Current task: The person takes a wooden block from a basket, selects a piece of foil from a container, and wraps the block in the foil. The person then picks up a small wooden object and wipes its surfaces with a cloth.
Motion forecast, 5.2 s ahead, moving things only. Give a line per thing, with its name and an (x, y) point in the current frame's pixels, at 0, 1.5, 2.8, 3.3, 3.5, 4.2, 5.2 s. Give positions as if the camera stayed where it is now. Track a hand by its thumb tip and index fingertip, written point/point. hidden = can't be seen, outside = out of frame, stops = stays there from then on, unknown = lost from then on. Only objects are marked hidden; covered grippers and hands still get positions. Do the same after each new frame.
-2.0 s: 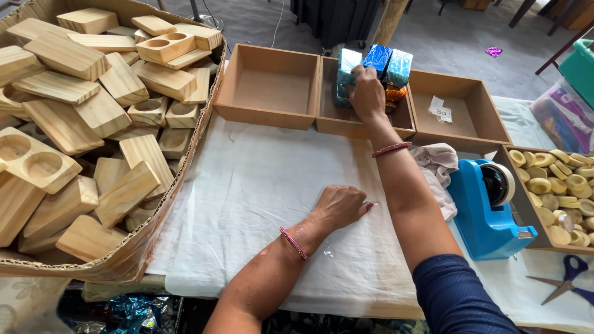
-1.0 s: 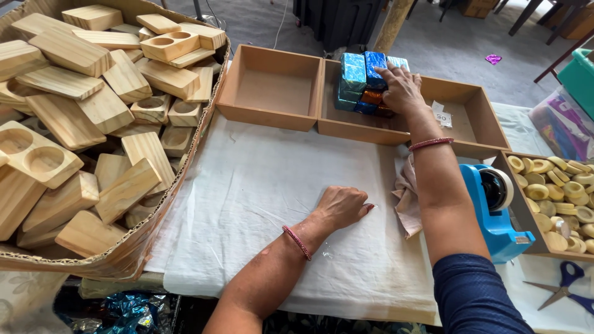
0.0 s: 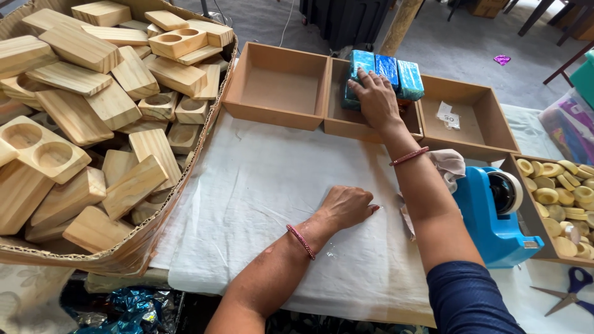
wooden box with swivel lid: (39, 148) (39, 148) (332, 113) (357, 209) (360, 214) (371, 168) (323, 150)
pale pink cloth: (444, 172) (444, 172) (415, 181) (414, 164) (425, 161) (434, 187) (376, 185)
left hand: (377, 208)/(361, 207) (365, 211)/(353, 196) (320, 131)/(312, 108) (369, 198)/(374, 190) (375, 201)/(380, 188) (357, 166)/(347, 173) (340, 161)/(341, 152)
right hand: (359, 90)/(347, 80) (388, 175)/(395, 151) (397, 181)/(390, 169) (370, 189)/(381, 163) (374, 181)/(398, 153) (437, 183)/(426, 179) (345, 192)/(356, 187)

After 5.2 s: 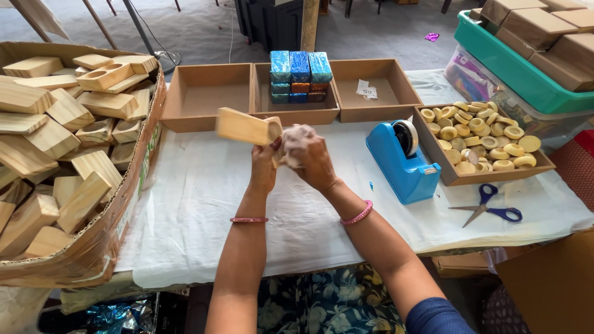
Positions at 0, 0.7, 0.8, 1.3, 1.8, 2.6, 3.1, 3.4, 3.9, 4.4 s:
wooden box with swivel lid: (255, 132) (271, 126) (297, 186) (321, 151) (312, 169) (286, 152) (298, 125) (303, 170) (274, 137) (309, 148)
pale pink cloth: (296, 145) (294, 138) (305, 126) (338, 163) (345, 126) (297, 186) (279, 148) (335, 120) (296, 139) (326, 135)
left hand: (274, 138)/(275, 131) (288, 151)/(286, 140) (303, 168)/(304, 155) (316, 167)/(313, 144) (313, 170)/(316, 150) (272, 141)/(281, 138) (278, 146)/(291, 140) (296, 148)/(311, 155) (255, 137)/(270, 131) (302, 146)/(308, 132)
right hand: (280, 160)/(286, 153) (290, 152)/(285, 141) (294, 153)/(286, 134) (354, 115)/(347, 115) (335, 120)/(334, 112) (295, 139)/(301, 117) (268, 186)/(260, 158) (331, 129)/(328, 108) (299, 150)/(291, 133) (330, 130)/(329, 113)

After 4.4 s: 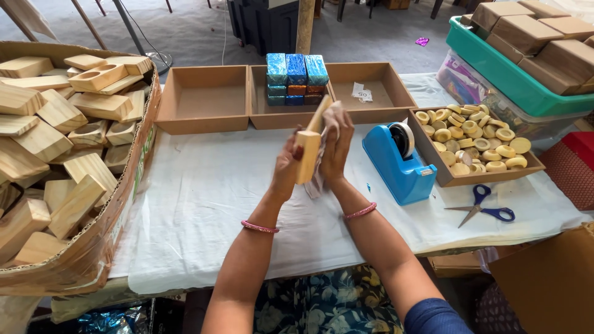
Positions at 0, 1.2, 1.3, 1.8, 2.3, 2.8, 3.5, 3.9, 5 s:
wooden box with swivel lid: (309, 148) (299, 109) (286, 113) (297, 164) (299, 151) (289, 118) (283, 132) (249, 131) (267, 132)
pale pink cloth: (327, 135) (297, 135) (285, 138) (320, 148) (321, 151) (289, 160) (294, 179) (281, 176) (291, 179)
left hand: (303, 146)/(308, 133) (288, 145)/(292, 130) (274, 144)/(284, 130) (280, 143)/(306, 150) (291, 149)/(300, 145) (291, 154)/(283, 135) (262, 140)/(257, 129) (251, 141)/(238, 141) (266, 143)/(273, 134)
right hand: (330, 130)/(329, 113) (292, 154)/(297, 123) (281, 163)/(280, 135) (321, 130)/(325, 107) (339, 124)/(334, 114) (291, 150)/(287, 134) (290, 159)/(287, 151) (270, 171)/(273, 153) (286, 154)/(283, 144)

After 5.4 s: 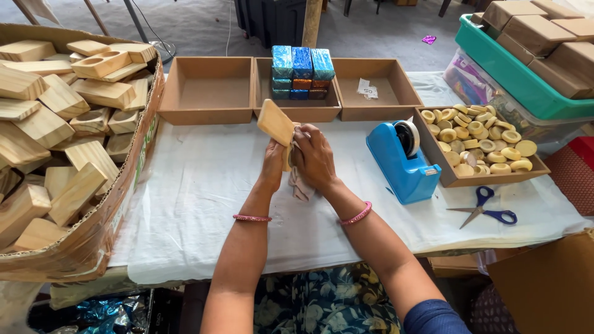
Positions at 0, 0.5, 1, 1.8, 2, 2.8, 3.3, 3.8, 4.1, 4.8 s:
wooden box with swivel lid: (280, 132) (310, 111) (308, 105) (292, 121) (290, 122) (275, 130) (251, 121) (285, 106) (295, 100) (296, 163)
pale pink cloth: (297, 178) (301, 158) (300, 157) (308, 152) (306, 157) (298, 168) (282, 173) (291, 155) (290, 156) (313, 129)
left hand: (283, 136)/(290, 128) (299, 146)/(309, 141) (294, 143)/(304, 138) (293, 137)/(297, 125) (289, 137)/(288, 126) (277, 134)/(278, 127) (257, 133)/(257, 129) (288, 138)/(301, 134) stops
right hand: (297, 148)/(295, 134) (299, 148)/(296, 131) (298, 147)/(293, 124) (310, 134)/(309, 115) (299, 137)/(299, 121) (301, 133)/(287, 128) (274, 159)/(274, 133) (292, 150)/(296, 133) (284, 150)/(286, 124) (314, 125)/(316, 107)

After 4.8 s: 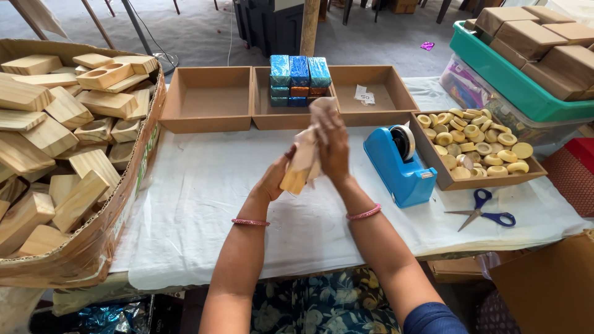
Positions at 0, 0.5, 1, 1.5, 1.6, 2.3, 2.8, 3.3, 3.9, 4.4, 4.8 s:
wooden box with swivel lid: (298, 172) (255, 125) (263, 116) (303, 112) (302, 109) (257, 126) (253, 130) (253, 134) (289, 130) (303, 162) (301, 186)
pale pink cloth: (314, 137) (278, 165) (273, 167) (288, 149) (295, 154) (286, 185) (291, 173) (289, 190) (291, 187) (310, 157) (311, 163)
left hand: (286, 147)/(304, 146) (242, 140)/(264, 131) (265, 140)/(286, 135) (292, 149)/(298, 142) (289, 147)/(294, 136) (260, 142)/(262, 133) (262, 141)/(259, 133) (255, 141)/(267, 138) (288, 144)/(287, 134) (305, 165)/(304, 140) (309, 176)/(314, 149)
right hand: (315, 134)/(316, 116) (286, 165)/(279, 150) (276, 171)/(268, 149) (296, 152)/(289, 140) (299, 150)/(293, 136) (280, 167)/(279, 146) (280, 162)/(288, 138) (286, 176)/(274, 161) (291, 162)/(288, 147) (315, 141)/(317, 121) (313, 146)/(314, 121)

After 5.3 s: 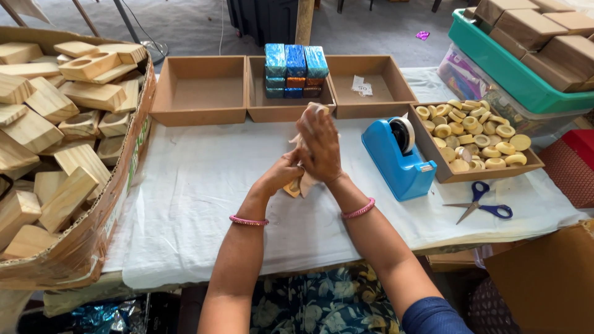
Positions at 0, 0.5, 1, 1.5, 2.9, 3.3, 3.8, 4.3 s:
wooden box with swivel lid: (294, 184) (287, 139) (295, 163) (298, 186) (293, 156) (296, 157) (298, 142) (270, 117)
pale pink cloth: (306, 144) (309, 130) (299, 132) (308, 130) (295, 149) (305, 124) (315, 147) (289, 165)
left hand: (305, 171)/(313, 150) (298, 161)/(305, 154) (307, 158)/(311, 156) (309, 168)/(315, 153) (293, 153)/(293, 131) (301, 162)/(303, 138) (299, 154)/(297, 130) (269, 131)/(262, 117)
right hand: (306, 140)/(307, 115) (291, 149)/(290, 124) (287, 152)/(287, 132) (296, 142)/(294, 124) (301, 135)/(299, 117) (303, 135)/(300, 116) (318, 123)/(329, 104) (280, 153)/(280, 138)

